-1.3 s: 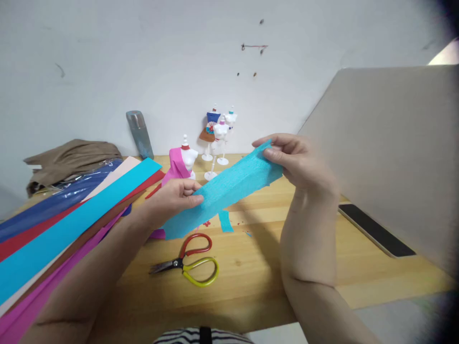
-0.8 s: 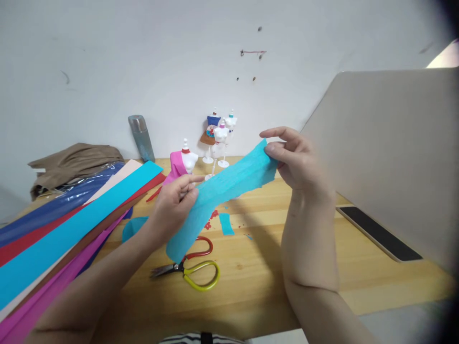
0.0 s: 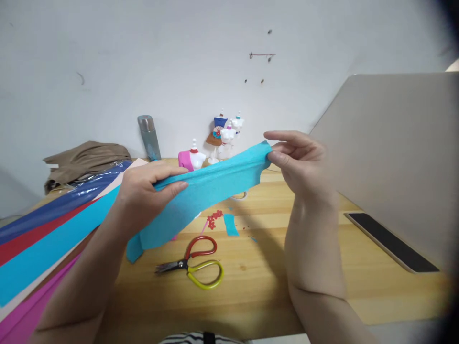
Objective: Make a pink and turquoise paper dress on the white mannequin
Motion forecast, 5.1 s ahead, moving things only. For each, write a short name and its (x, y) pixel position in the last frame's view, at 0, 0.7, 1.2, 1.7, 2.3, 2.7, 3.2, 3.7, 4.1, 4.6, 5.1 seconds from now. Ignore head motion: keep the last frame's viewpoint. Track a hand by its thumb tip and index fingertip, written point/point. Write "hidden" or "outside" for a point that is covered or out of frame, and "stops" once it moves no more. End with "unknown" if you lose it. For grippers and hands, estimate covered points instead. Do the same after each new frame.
turquoise crepe paper strip: (204, 190) (208, 166) (206, 183) (201, 188) (216, 196) (229, 211) (196, 212) (195, 180) (201, 184) (197, 175) (174, 232)
left hand: (184, 178)/(190, 174) (177, 167)/(184, 172) (168, 187)/(169, 195) (169, 183)/(169, 193) (202, 202)/(207, 207) (234, 219)/(228, 190) (210, 191)/(215, 193) (166, 153)/(168, 158) (165, 158)/(155, 165) (149, 161)/(143, 159) (144, 189)/(141, 183)
right hand: (264, 153)/(266, 136) (261, 148)/(260, 147) (270, 155)/(275, 155) (259, 155)/(266, 151) (246, 171)/(255, 174) (248, 181)/(254, 180) (225, 177)/(207, 159) (209, 189)/(208, 191) (220, 178)/(222, 187) (241, 174)/(238, 175) (220, 215)/(219, 207)

